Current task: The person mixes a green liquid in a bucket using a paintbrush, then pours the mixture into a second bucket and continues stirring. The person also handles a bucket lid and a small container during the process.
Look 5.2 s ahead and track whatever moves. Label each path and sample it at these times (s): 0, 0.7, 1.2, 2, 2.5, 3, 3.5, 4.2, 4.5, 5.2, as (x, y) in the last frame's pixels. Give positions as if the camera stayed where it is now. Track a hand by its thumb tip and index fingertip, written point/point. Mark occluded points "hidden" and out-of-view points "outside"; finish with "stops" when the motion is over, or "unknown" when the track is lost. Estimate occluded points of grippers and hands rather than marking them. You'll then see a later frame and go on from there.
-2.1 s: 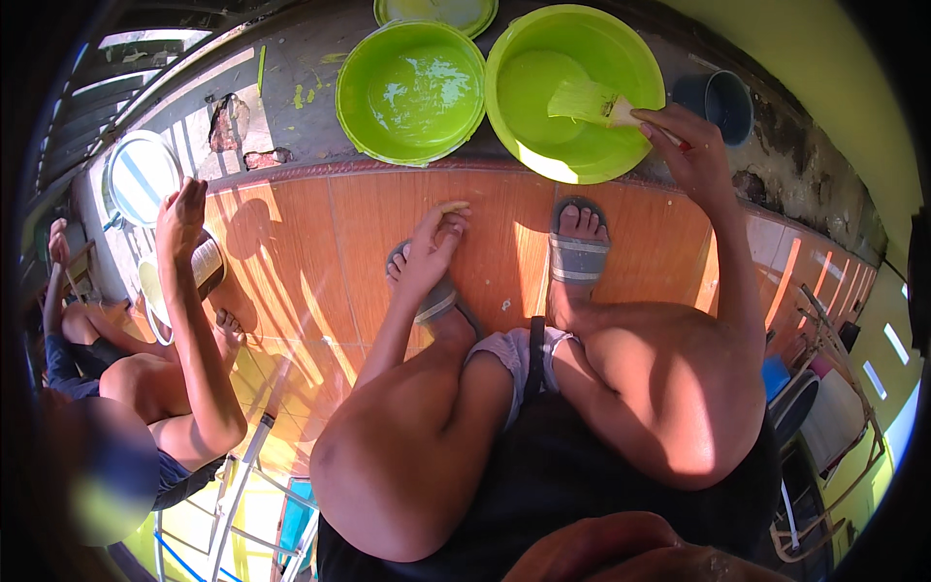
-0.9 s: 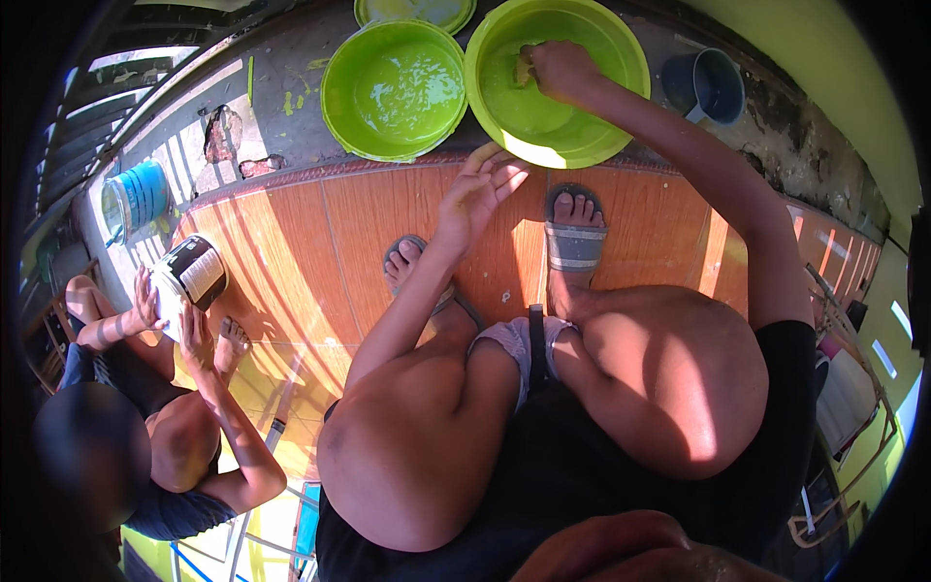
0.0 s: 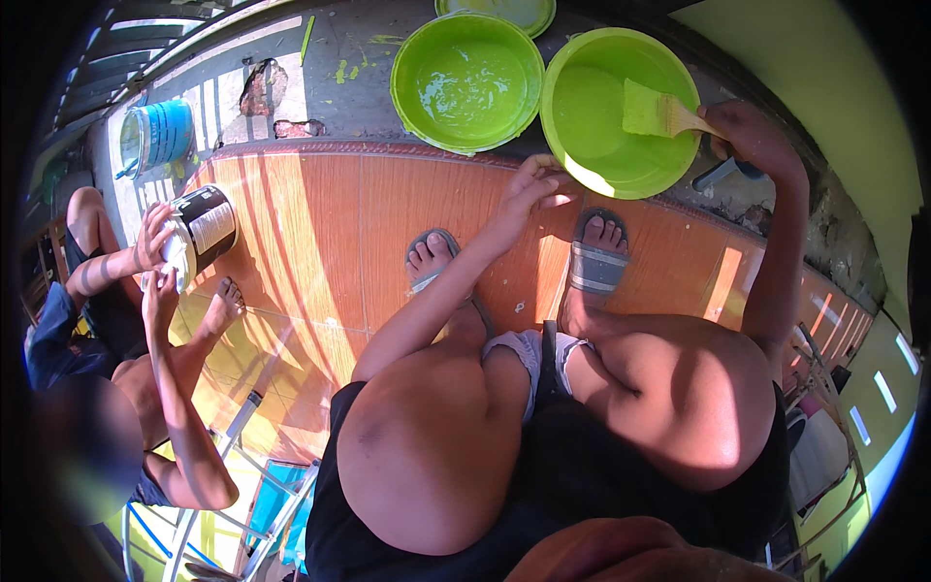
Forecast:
wooden-handled paintbrush: (669, 116) (697, 106) (696, 111) (698, 124) (697, 118) (695, 115) (685, 65) (666, 82) (680, 80) (727, 93)
left hand: (555, 181)/(563, 163) (548, 162)/(564, 155) (523, 146)/(537, 132) (530, 141)/(543, 136) (558, 186)/(564, 163) (515, 144)/(535, 131) (531, 153)/(542, 146) (541, 152)/(542, 140) (538, 147)/(536, 132) (543, 136)/(546, 122)
right hand: (701, 108)/(712, 144) (727, 105)/(741, 122) (725, 118)/(729, 115) (733, 122)/(737, 121) (725, 119)/(731, 119) (727, 117)/(734, 121) (706, 61)/(719, 60) (698, 86)/(689, 66) (709, 81)/(700, 65) (753, 92)/(748, 81)

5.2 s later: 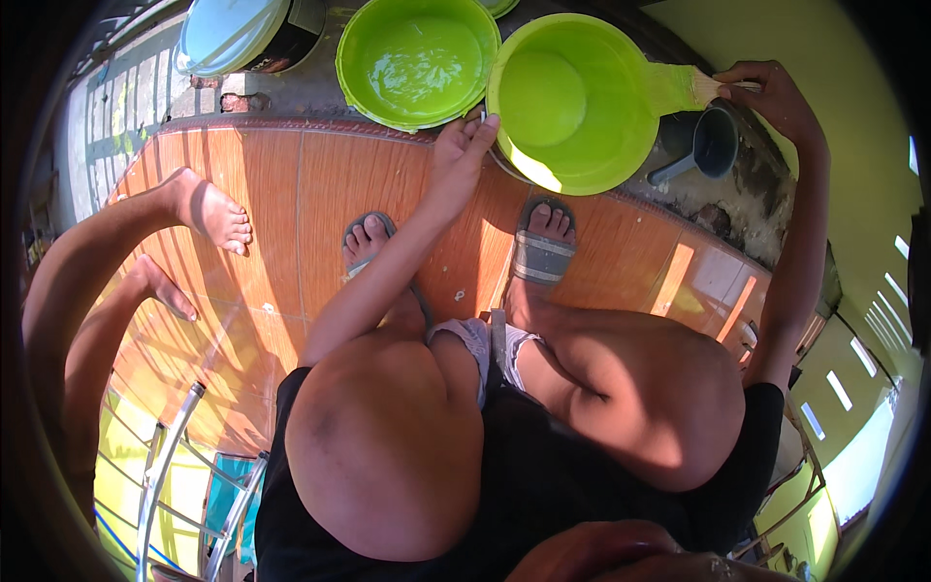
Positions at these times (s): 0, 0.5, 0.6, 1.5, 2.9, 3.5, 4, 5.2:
wooden-handled paintbrush: (695, 89) (665, 60) (564, 45) (437, 66) (623, 125) (635, 96) (554, 93) (680, 91)
left hand: (493, 116)/(498, 103) (504, 133)/(495, 111) (496, 158)/(491, 129) (415, 229)/(423, 219) (405, 223)/(415, 216) (495, 185)/(507, 154) (505, 177)/(521, 154) (507, 158)/(518, 158)
right hand: (724, 90)/(719, 80) (713, 58)/(713, 72) (603, 36)/(610, 43) (457, 46)/(482, 44) (651, 148)/(651, 141) (661, 95)/(670, 96) (565, 99)/(582, 104) (704, 98)/(708, 86)

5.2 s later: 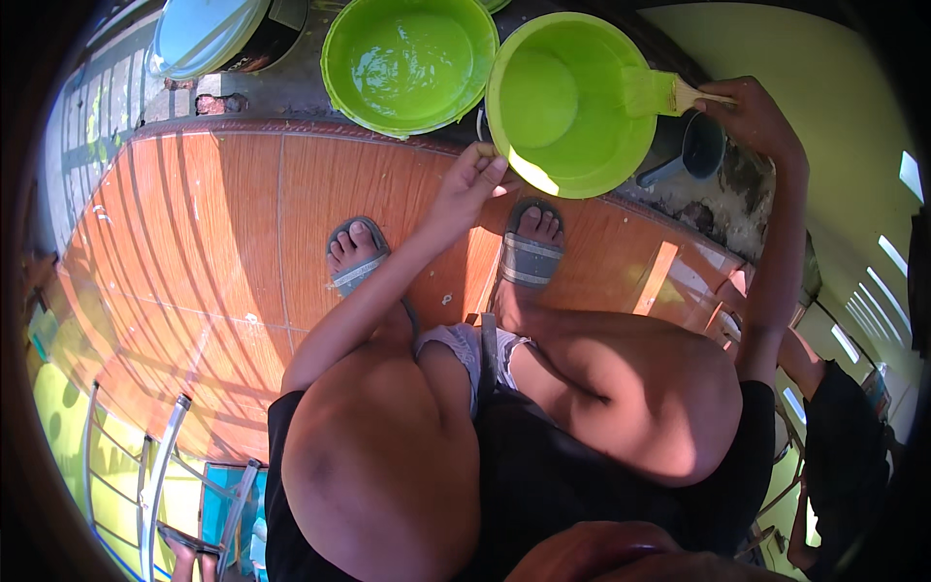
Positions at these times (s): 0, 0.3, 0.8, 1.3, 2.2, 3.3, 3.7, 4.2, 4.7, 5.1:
wooden-handled paintbrush: (676, 95) (697, 99) (670, 106) (667, 101) (679, 98) (688, 97) (715, 107) (731, 121) (446, 48) (416, 48)
left hand: (500, 159)/(511, 159) (506, 154)/(515, 151) (507, 153)/(515, 152) (506, 153)/(514, 152) (509, 152)/(515, 150) (507, 152)/(517, 149) (508, 151)/(517, 148) (511, 151)/(521, 147) (527, 149)/(532, 148) (528, 151)/(534, 150)
right hand: (701, 103)/(704, 90) (721, 110)/(725, 99) (702, 111)/(715, 132) (690, 89)/(712, 126) (709, 104)/(715, 126) (716, 116)/(716, 95) (735, 124)/(734, 113) (749, 125)/(754, 128) (476, 36)/(496, 27) (425, 37)/(444, 29)

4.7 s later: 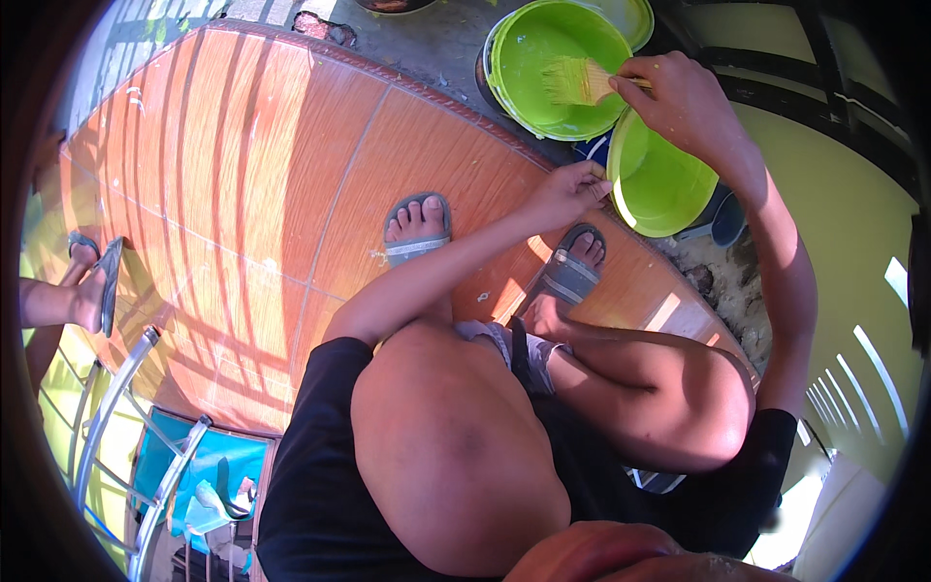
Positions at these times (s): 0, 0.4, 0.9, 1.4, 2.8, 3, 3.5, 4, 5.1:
wooden-handled paintbrush: (594, 81) (553, 66) (641, 85) (673, 109) (673, 115) (685, 120) (741, 159) (712, 197) (728, 180)
right hand: (627, 85)/(636, 83) (570, 62)/(580, 60) (675, 92)/(680, 116) (703, 122)/(689, 136) (701, 124)/(676, 162) (717, 136)/(678, 169) (768, 185)/(718, 197) (736, 216)/(726, 229) (751, 184)/(752, 207)

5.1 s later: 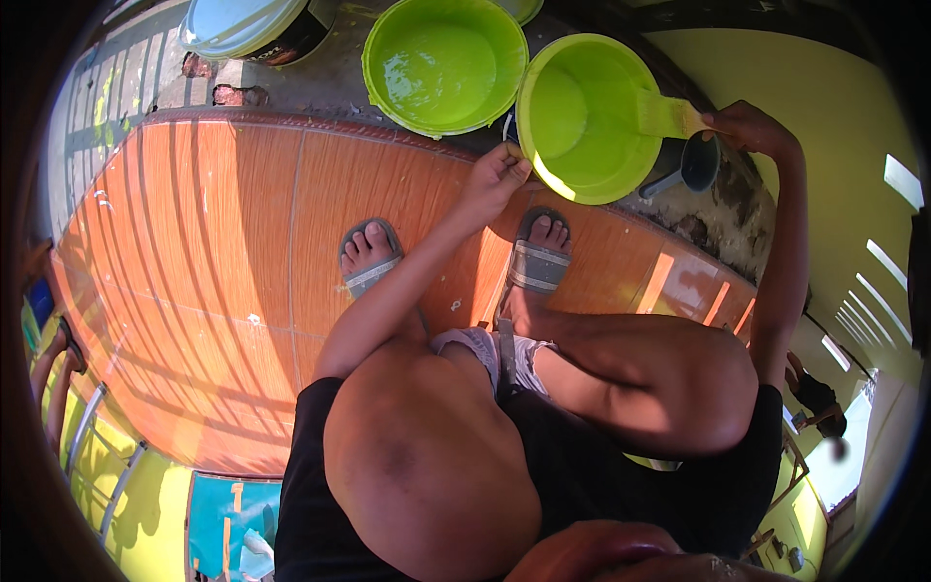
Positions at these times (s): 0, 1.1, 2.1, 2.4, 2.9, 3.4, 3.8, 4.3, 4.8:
wooden-handled paintbrush: (681, 118) (690, 116) (693, 119) (728, 94) (446, 52) (477, 55) (556, 51) (507, 78) (634, 147)
left hand: (529, 159)/(532, 162) (529, 161)/(530, 162) (528, 161)/(528, 163) (536, 159)/(535, 160) (548, 165)/(547, 165) (543, 184)/(547, 176) (505, 200)/(517, 189) (479, 228)/(492, 216) (518, 189)/(501, 153)
right hand: (707, 115)/(716, 140) (713, 113)/(723, 136) (716, 129)/(715, 117) (746, 110)/(739, 99) (464, 53)/(465, 41) (510, 49)/(513, 37) (611, 69)/(595, 70) (553, 93)/(520, 108) (670, 152)/(644, 161)

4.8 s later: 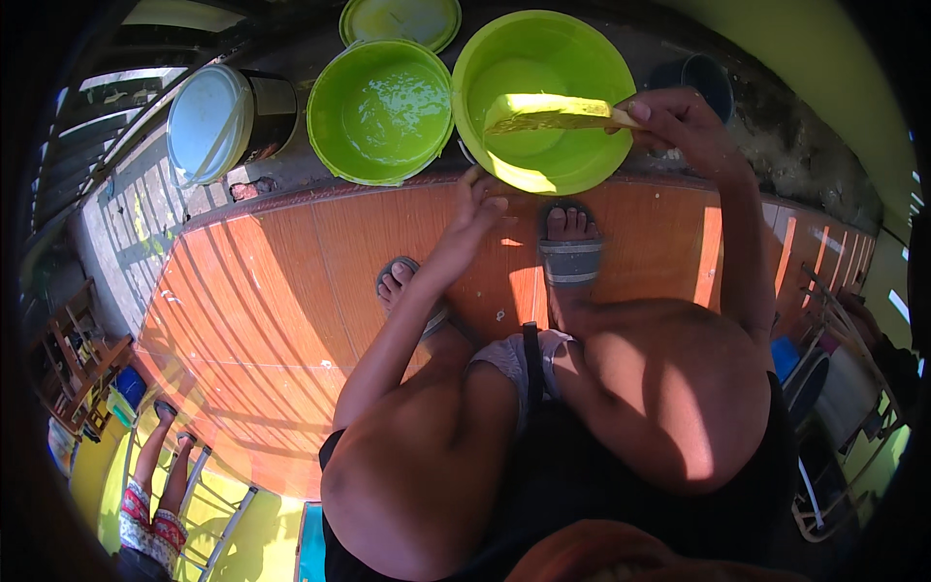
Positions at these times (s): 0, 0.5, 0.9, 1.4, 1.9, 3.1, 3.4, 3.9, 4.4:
wooden-handled paintbrush: (589, 116) (630, 66) (643, 64) (643, 58) (683, 51) (639, 63) (675, 61) (607, 18) (405, 95)
left hand: (501, 199)/(484, 165) (484, 178)/(496, 160) (519, 183)/(513, 150) (526, 190)/(514, 147) (520, 190)/(514, 147) (506, 175)/(516, 150) (495, 176)/(517, 149) (514, 183)/(524, 161) (456, 255)/(466, 238)
right hand: (628, 106)/(610, 127) (650, 56)/(680, 76) (661, 53)/(697, 75) (658, 45)/(690, 57) (704, 45)/(734, 72) (669, 59)/(671, 49) (704, 62)/(707, 54) outside/(670, 16) (422, 86)/(422, 75)

